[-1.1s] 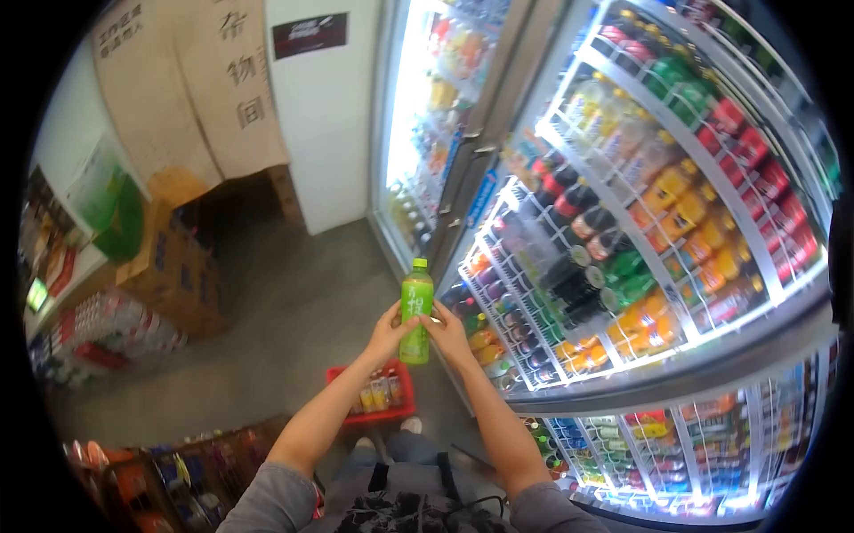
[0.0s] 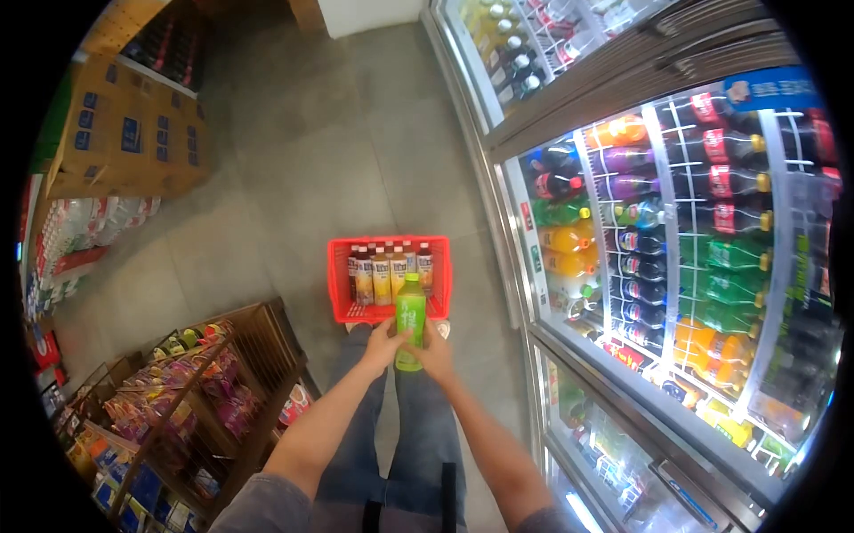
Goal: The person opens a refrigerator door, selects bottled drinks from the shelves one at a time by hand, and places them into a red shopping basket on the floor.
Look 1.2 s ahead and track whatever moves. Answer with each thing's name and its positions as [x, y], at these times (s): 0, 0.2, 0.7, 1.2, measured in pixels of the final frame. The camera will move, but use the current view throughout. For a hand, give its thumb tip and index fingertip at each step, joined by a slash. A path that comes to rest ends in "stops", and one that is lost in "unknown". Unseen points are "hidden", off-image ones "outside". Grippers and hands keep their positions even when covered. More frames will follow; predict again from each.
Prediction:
green tea bottle with green cap: [410, 322] [410, 311] [414, 282] [418, 268]
left hand: [409, 331]/[403, 318] [411, 320]/[406, 310] [416, 292]/[410, 286] [421, 281]/[412, 274]
right hand: [405, 344]/[422, 315] [406, 332]/[423, 307] [413, 296]/[422, 281] [418, 281]/[429, 264]

